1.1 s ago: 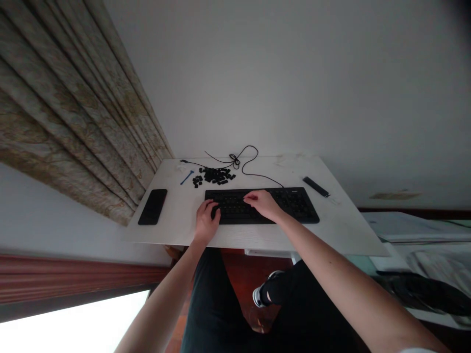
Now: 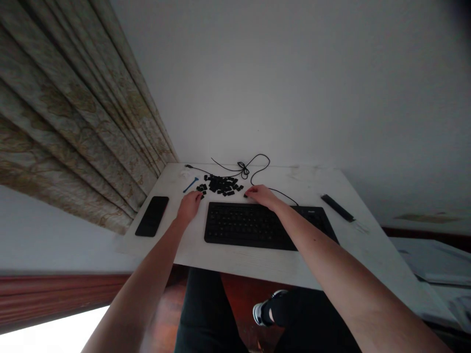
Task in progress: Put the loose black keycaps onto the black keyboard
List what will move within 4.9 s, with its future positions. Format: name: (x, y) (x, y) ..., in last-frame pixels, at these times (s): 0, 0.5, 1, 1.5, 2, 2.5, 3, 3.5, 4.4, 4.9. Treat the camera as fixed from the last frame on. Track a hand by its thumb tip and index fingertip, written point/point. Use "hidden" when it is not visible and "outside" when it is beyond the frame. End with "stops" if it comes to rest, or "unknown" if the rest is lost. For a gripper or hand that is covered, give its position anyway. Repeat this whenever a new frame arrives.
black keycap: hidden hidden (203, 196) (208, 200) (223, 212) (215, 231) (209, 234) stops
left hand: (201, 196)/(204, 196) (199, 182)/(203, 180) (202, 199)/(206, 196) (208, 201)/(207, 197) (224, 209)/(222, 207) (212, 231)/(214, 233) (204, 235)/(206, 238) (205, 231)/(206, 233) (207, 234)/(205, 231) (208, 235)/(205, 236)
right hand: (245, 195)/(246, 196) (246, 196)/(246, 197) (246, 196)/(246, 197) (250, 192)/(248, 193) (234, 206)/(232, 205) (218, 234)/(216, 235) (211, 236)/(213, 236) (209, 237)/(212, 236) (207, 241)/(215, 233) (210, 241)/(216, 235)

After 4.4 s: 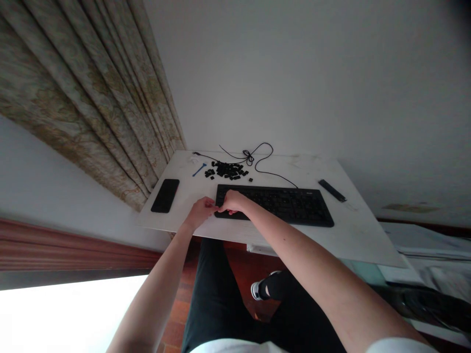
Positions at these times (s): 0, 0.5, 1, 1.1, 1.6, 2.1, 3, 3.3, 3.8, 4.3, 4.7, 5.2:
black keycap: hidden hidden hidden hidden hidden hidden hidden (218, 167) (239, 183) (251, 192) (261, 199) (274, 217)
left hand: (218, 209)/(216, 207) (220, 210)/(217, 211) (222, 209)/(216, 208) (222, 209)/(216, 208) (219, 196)/(215, 204) (214, 178)/(216, 177) (215, 173)/(216, 173) (219, 168)/(220, 167) (235, 181)/(237, 179) (249, 193)/(247, 188) (259, 202)/(256, 197) (276, 216)/(274, 216)
right hand: (218, 215)/(224, 209) (220, 215)/(226, 211) (276, 181)/(281, 185) (282, 182)/(286, 186) (281, 185)/(284, 189) (281, 185)/(285, 190) (281, 185)/(285, 189) (281, 185)/(285, 190) (281, 185)/(284, 188) (269, 186)/(267, 187) (264, 206)/(260, 196) (272, 222)/(270, 221)

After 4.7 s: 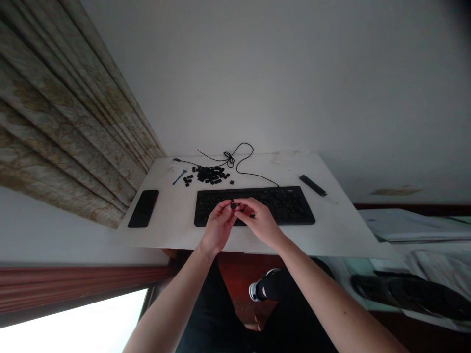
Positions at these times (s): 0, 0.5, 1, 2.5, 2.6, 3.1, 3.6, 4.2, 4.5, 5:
black keycap: (233, 205) (249, 222) (265, 215) (265, 203) (263, 204) (257, 209) stops
left hand: (231, 208)/(229, 203) (251, 222)/(250, 220) (231, 212)/(234, 210) (240, 221)/(243, 214) stops
right hand: (236, 213)/(231, 202) (247, 228)/(245, 227) (262, 216)/(261, 215) (265, 203)/(263, 204) (262, 205)/(261, 207) (257, 211)/(255, 214) (257, 209)/(255, 212) (263, 208)/(254, 212) (263, 208)/(254, 211) (258, 209)/(253, 212)

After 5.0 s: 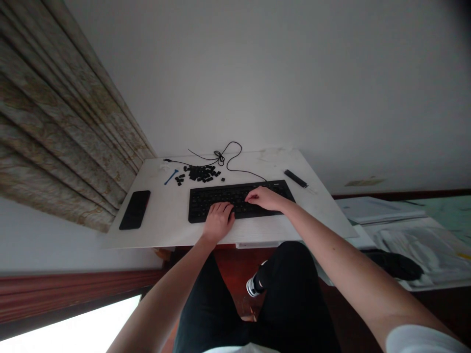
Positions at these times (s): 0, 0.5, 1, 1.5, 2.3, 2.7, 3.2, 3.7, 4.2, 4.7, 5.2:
black keycap: (246, 200) (260, 186) (260, 190) (259, 190) (254, 184) (250, 186) (246, 203) (246, 204) (247, 205) hidden hidden
left hand: (232, 214)/(234, 207) (232, 214)/(234, 207) (232, 214)/(234, 207) (232, 214)/(234, 207) (232, 214)/(235, 207) (232, 214)/(235, 207) (232, 215)/(234, 208) (232, 215)/(234, 208) (232, 215)/(235, 208) (233, 215)/(235, 209) (219, 180)/(223, 175)
right hand: (249, 202)/(244, 205) (258, 187)/(257, 191) (259, 190)/(258, 193) (260, 192)/(256, 193) (254, 184)/(251, 185) (250, 187)/(248, 188) (246, 204)/(245, 207) (246, 205)/(246, 204) (247, 207)/(251, 205) (249, 179)/(253, 180) (244, 183)/(251, 182)

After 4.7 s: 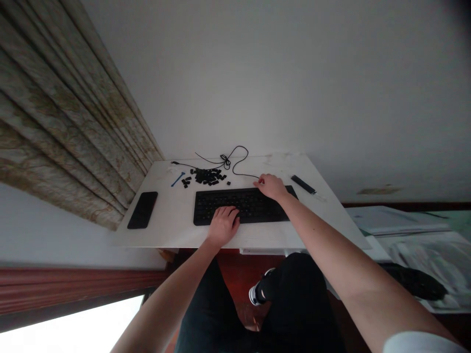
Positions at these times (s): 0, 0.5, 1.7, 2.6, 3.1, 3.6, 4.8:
small black keycap: (228, 183) (228, 183) (230, 203) (245, 200) (236, 201) (233, 204) (230, 206)
left hand: (238, 220)/(240, 213) (225, 184)/(229, 179) (225, 216)/(223, 210) (232, 220)/(231, 210) (228, 217)/(229, 211) (226, 215)/(226, 213) (219, 216)/(223, 214)
right hand: (255, 184)/(259, 185) (250, 187)/(257, 186) (230, 202)/(229, 206) (246, 200)/(242, 201) (238, 203)/(233, 204) (233, 204)/(232, 206) (229, 207)/(229, 207)

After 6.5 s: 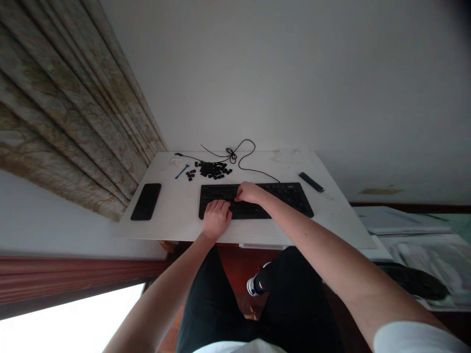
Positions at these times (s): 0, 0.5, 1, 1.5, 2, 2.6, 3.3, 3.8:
left hand: (227, 211)/(230, 209) (201, 208)/(200, 197) (201, 205)/(202, 196) (203, 204)/(203, 196) (208, 204)/(211, 199) (205, 204)/(209, 199) (199, 206)/(201, 198) (203, 204)/(204, 197)
right hand: (235, 203)/(237, 200) (234, 204)/(241, 204) (234, 204)/(241, 202) (235, 203)/(240, 196) (236, 204)/(237, 199) (235, 204)/(239, 202) (236, 205)/(241, 203) (244, 181)/(248, 184)

